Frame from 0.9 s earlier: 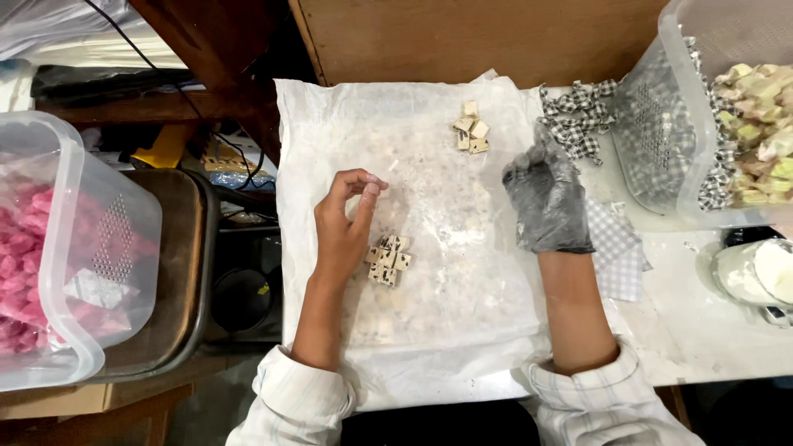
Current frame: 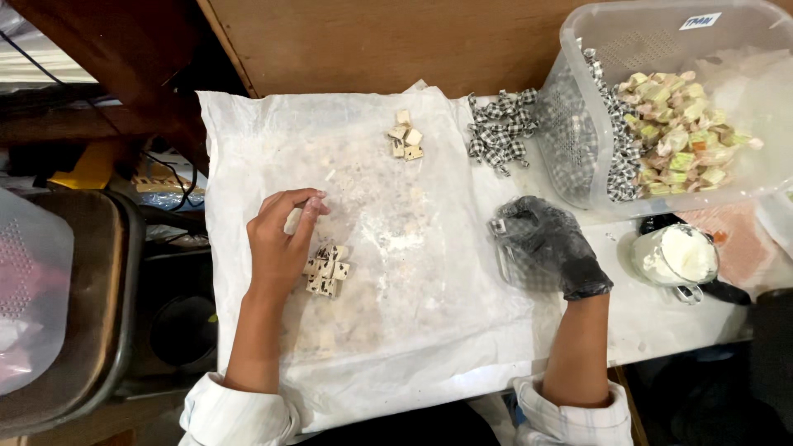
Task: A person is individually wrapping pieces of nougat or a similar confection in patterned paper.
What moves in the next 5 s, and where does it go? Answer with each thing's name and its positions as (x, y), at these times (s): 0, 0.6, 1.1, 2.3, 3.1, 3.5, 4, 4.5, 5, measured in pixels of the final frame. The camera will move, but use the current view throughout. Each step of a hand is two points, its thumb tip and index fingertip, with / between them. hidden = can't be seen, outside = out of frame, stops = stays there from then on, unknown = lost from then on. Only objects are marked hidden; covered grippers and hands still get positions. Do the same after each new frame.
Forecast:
grey checkered wrapping paper: hidden hidden (512, 230) (346, 165) (330, 191) (337, 198) (338, 204) (326, 193) (341, 187)
bunch of dark-speckled nougat pieces: (326, 270) (326, 270) (326, 270) (326, 270) (357, 210) (347, 208) (347, 202) (352, 198) (358, 190)
left hand: (312, 199)/(322, 197) (315, 200)/(324, 199) (316, 202)/(325, 200) (293, 202)/(314, 173) (307, 194)/(321, 207) (313, 194)/(329, 207) (299, 193)/(312, 194) (302, 182)/(330, 187) (304, 201)/(330, 188)
right hand: (504, 242)/(504, 210) (502, 235)/(499, 213) (495, 238)/(498, 224) (378, 210)/(384, 194) (347, 232)/(354, 174) (348, 218)/(353, 163) (358, 209)/(359, 165) (358, 209)/(360, 156) (359, 200)/(372, 146)

